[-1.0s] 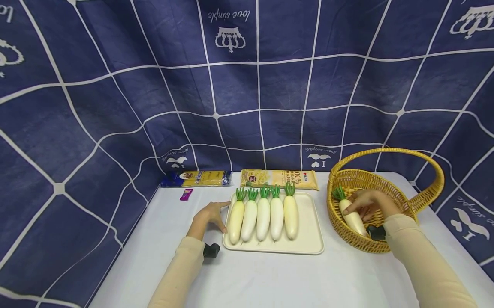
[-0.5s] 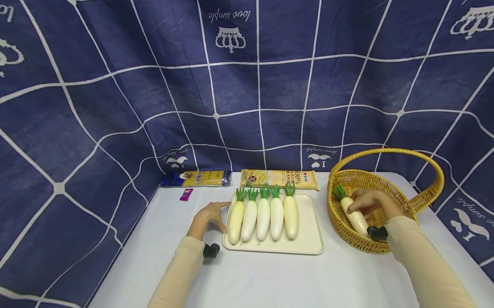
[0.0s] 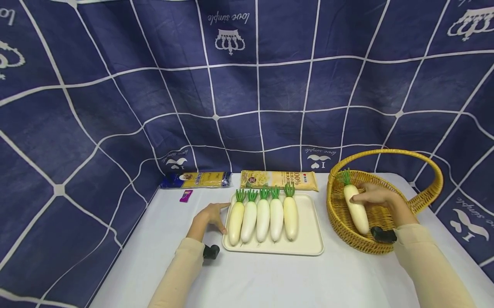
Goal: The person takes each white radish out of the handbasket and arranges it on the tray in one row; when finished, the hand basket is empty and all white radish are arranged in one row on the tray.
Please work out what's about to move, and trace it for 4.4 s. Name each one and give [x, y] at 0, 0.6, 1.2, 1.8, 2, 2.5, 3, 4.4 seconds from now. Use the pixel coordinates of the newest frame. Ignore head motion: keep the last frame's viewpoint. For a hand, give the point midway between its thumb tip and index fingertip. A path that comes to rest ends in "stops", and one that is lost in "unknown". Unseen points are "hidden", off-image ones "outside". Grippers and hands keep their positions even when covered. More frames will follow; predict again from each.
white radish with green leaves: [357, 208] [356, 200] [353, 211] [348, 216] [349, 220] [338, 224] [317, 217] [306, 207]
right hand: [354, 196] [358, 187] [356, 197] [352, 203] [352, 206] [340, 210] [319, 202] [308, 196]

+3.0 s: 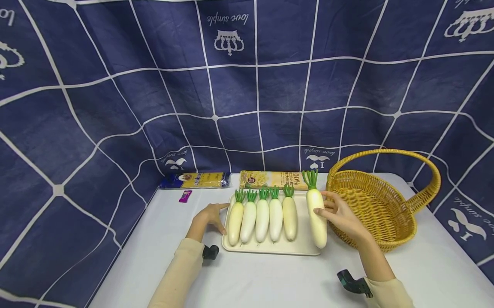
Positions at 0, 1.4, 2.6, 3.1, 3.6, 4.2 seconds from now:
white radish with green leaves: [316, 216] [305, 207] [309, 213] [306, 216] [305, 218] hidden
right hand: [318, 202] [307, 196] [311, 203] [308, 205] [307, 207] unknown

